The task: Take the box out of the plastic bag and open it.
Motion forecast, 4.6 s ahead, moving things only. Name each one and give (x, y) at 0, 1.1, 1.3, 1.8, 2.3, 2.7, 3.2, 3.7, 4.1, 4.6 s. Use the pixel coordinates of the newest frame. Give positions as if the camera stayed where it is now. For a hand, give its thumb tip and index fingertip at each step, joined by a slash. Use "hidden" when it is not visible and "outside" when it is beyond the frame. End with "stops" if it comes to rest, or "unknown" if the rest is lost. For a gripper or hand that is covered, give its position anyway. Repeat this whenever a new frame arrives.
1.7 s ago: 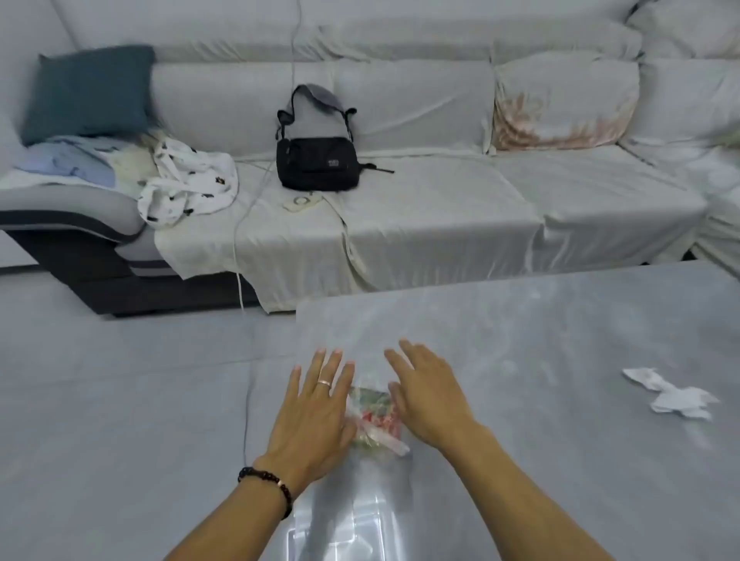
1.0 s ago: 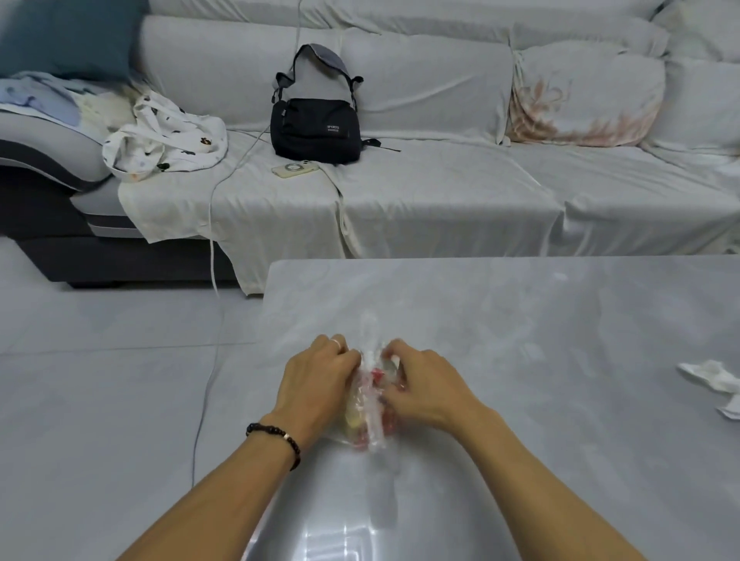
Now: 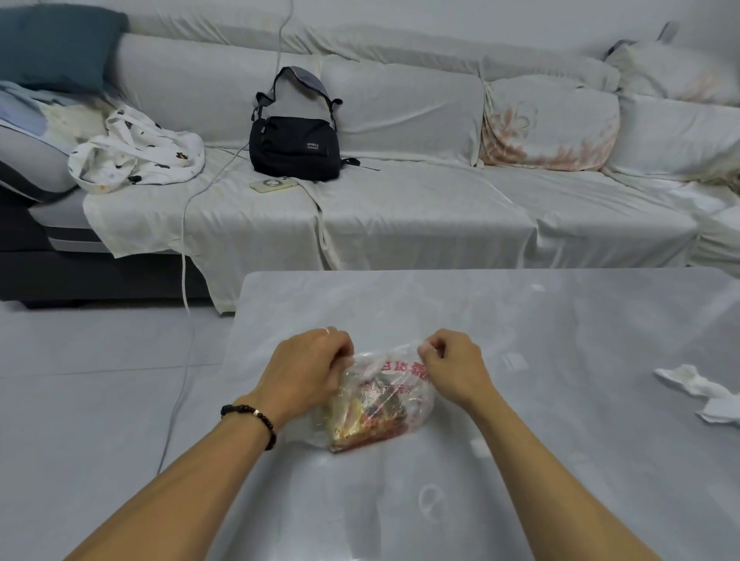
clear plastic bag with red print: (370, 397) (386, 409) (370, 429) (365, 450) (368, 422) (365, 435) (381, 432) (338, 350) (331, 333) (331, 333)
yellow-green printed box lid: (369, 411) (381, 423) (378, 431) (372, 423) (376, 396) (372, 400) (393, 405) (396, 314) (376, 349) (411, 452)
left hand: (348, 351)/(350, 353) (354, 363)/(357, 363) (322, 413)/(337, 417) (362, 413)/(360, 387) (325, 420)/(351, 351) (354, 448)/(340, 357) (353, 439)/(341, 355) (321, 349)/(292, 338) (333, 375)/(326, 339) (397, 516)/(385, 391)
right hand: (425, 346)/(423, 352) (474, 355)/(468, 320) (408, 383)/(404, 378) (381, 409)/(363, 397) (410, 405)/(404, 377) (356, 414)/(360, 358) (371, 414)/(389, 394) (415, 300)/(408, 318) (391, 331)/(391, 354) (416, 441)/(439, 396)

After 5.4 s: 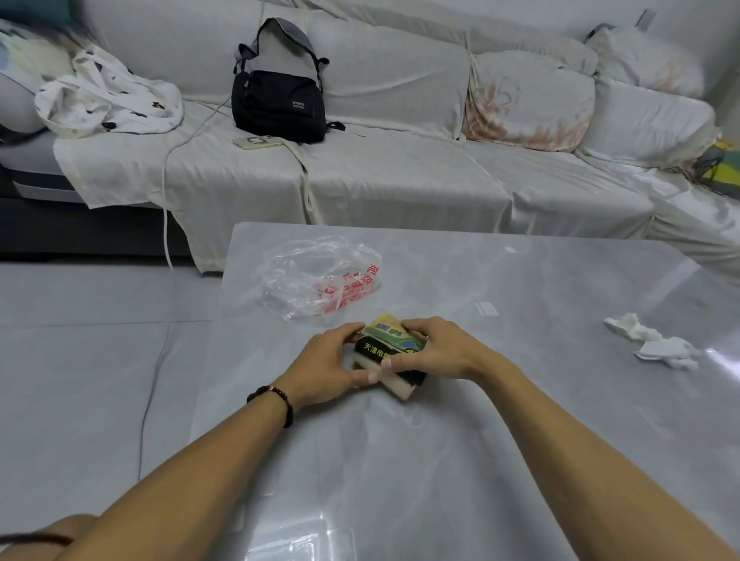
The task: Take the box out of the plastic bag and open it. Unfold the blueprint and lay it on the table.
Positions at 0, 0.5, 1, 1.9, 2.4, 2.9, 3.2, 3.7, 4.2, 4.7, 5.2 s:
yellow-green printed box lid: (391, 346) (408, 318) (449, 334) (391, 297) stops
plain cardboard box base: (391, 378) (393, 362) (391, 363) (358, 347) (336, 340) stops
paper Chinese checkers board sheet: hidden (403, 343) (402, 338) (372, 309) (444, 311) (500, 391) (513, 419) (532, 384) (536, 407) (554, 411) (586, 396)
left hand: (381, 378)/(369, 323) (404, 394)/(365, 308) (402, 388)/(373, 299) (367, 369)/(344, 296) (456, 327)/(439, 288) (445, 348)/(442, 319) (544, 377)/(509, 406) (458, 322)/(464, 325) (458, 372)/(478, 327) (494, 314)/(482, 313) (481, 371)/(476, 347)
right hand: (383, 361)/(391, 335) (395, 321)/(415, 322) (479, 313)/(472, 322) (396, 325)/(388, 301) (459, 297)/(464, 312) (555, 378)/(563, 383) (516, 386)/(507, 384) (590, 354)/(595, 369) (519, 418)/(513, 372) (571, 339)/(572, 344) (613, 343)/(649, 351)

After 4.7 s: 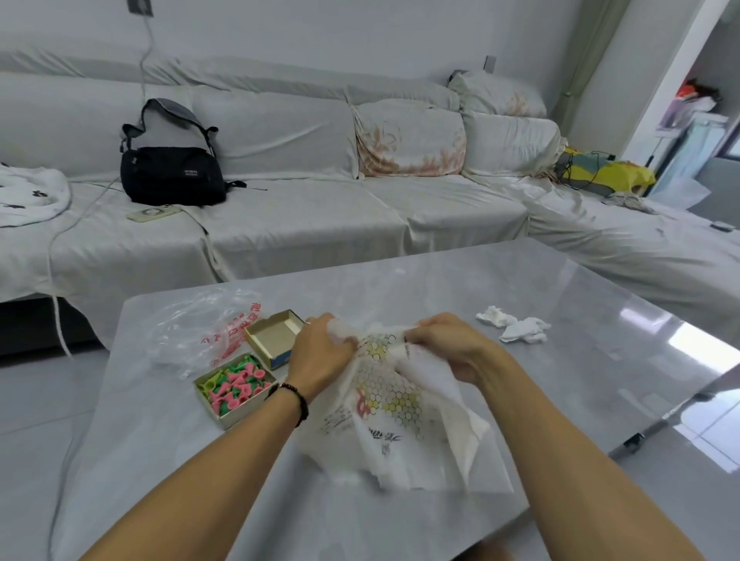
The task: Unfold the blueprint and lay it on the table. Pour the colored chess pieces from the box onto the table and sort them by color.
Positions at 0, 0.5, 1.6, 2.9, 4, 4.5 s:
plain cardboard box base: (235, 390) (235, 390) (235, 390) (251, 384) (259, 383) (263, 383)
paper Chinese checkers board sheet: (391, 405) (436, 386) (424, 392) (426, 384) stops
bunch of colored cone game pieces: (234, 386) (234, 386) (234, 386) (247, 383) (260, 388) (275, 429)
left hand: (351, 335)/(343, 336) (363, 385)/(358, 365) (437, 427)/(413, 371) (253, 395)/(228, 352) (233, 411)/(229, 351) (254, 442)/(233, 375)
right hand: (406, 342)/(407, 346) (463, 335)/(483, 336) (432, 386)/(437, 356) (280, 369)/(278, 357) (284, 370)/(273, 352) (276, 375)/(280, 371)

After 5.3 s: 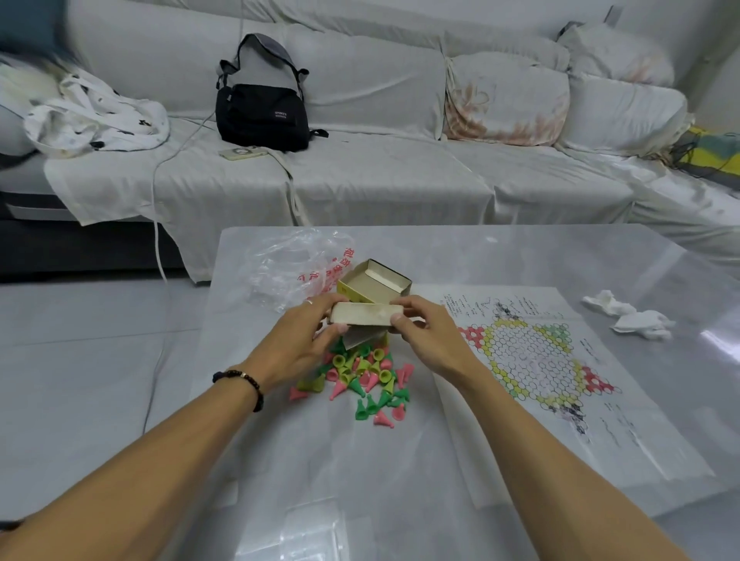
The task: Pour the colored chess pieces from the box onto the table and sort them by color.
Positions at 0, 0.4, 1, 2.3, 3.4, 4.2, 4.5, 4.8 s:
plain cardboard box base: (365, 317) (364, 293) (292, 324) (281, 324) stops
small white instruction slip: (363, 337) (369, 336) (358, 336) (364, 309) stops
bunch of colored cone game pieces: (364, 379) (364, 379) (364, 379) (371, 374) (380, 388) stops
pink cone game piece: hidden hidden hidden hidden (407, 426) (364, 442) stops
pink cone game piece: hidden hidden hidden hidden hidden (409, 375) (412, 375) (418, 397)
left hand: (345, 323)/(352, 300) (342, 286)/(343, 272) (260, 301)/(254, 317) (366, 372)/(349, 329) (382, 426)/(375, 418) (353, 435)/(352, 436) (352, 416)/(350, 400) (381, 377)/(380, 362)
right hand: (394, 312)/(389, 302) (396, 290)/(388, 268) (332, 303)/(333, 320) (387, 348)/(382, 339) (403, 423)/(403, 421) (418, 394)/(405, 380) (405, 376)/(396, 360) (409, 401)/(414, 391)

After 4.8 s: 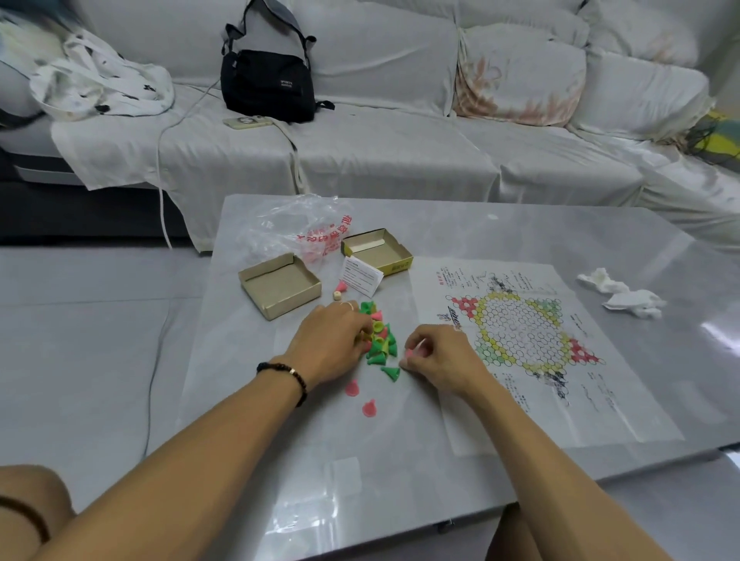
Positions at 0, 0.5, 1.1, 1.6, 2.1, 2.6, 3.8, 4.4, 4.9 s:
pink cone game piece: (408, 357) (409, 371) (412, 366) (391, 387) (382, 410) (378, 437) stops
pink cone game piece: hidden hidden hidden hidden hidden (323, 368) (320, 404) (336, 413) (336, 413)
left hand: (374, 337)/(374, 324) (376, 353)/(386, 341) (375, 356)/(381, 354) (355, 374)/(359, 371) (358, 394)/(378, 369) (322, 369)/(326, 347) (327, 397)/(321, 395) (325, 334)/(324, 333) (329, 320)/(332, 312)
right hand: (399, 361)/(405, 353) (403, 376)/(411, 364) (410, 366)/(402, 363) (383, 390)/(378, 384) (373, 413)/(374, 401) (366, 367)/(368, 349) (390, 420)/(385, 414) (399, 337)/(394, 328) (384, 305)/(378, 298)

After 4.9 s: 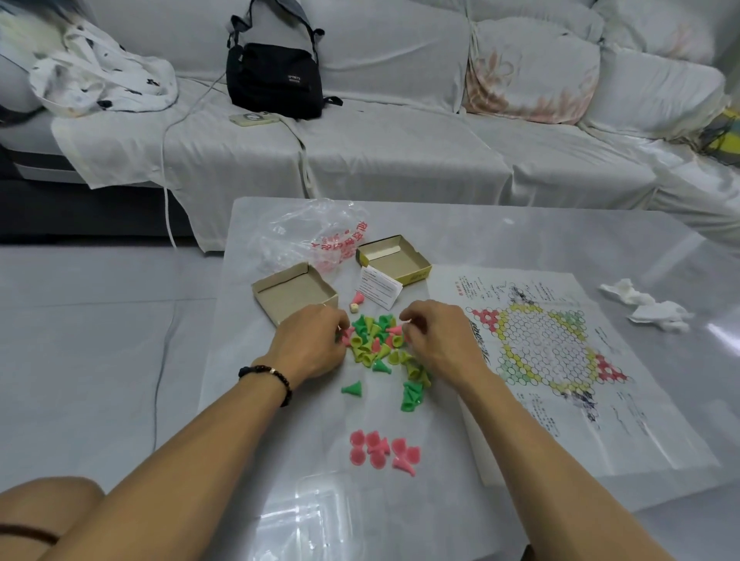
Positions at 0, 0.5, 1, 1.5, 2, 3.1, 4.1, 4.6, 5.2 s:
pink cone game piece: (358, 298) (358, 298) (358, 298) (358, 298) (358, 298) (358, 298) (358, 298) (357, 308) (356, 323)
left hand: (348, 335)/(350, 326) (354, 334)/(363, 334) (360, 340)/(366, 342) (372, 342)/(378, 345) (348, 344)/(345, 334) (308, 414)/(337, 393) (346, 308)/(352, 296) (365, 291)/(370, 294) (363, 320)/(368, 305)
right hand: (406, 321)/(399, 313) (381, 331)/(377, 335) (398, 340)/(390, 339) (391, 375)/(388, 374) (347, 379)/(345, 371) (333, 411)/(318, 401) (393, 322)/(388, 311) (394, 325)/(389, 315) (397, 307)/(391, 320)

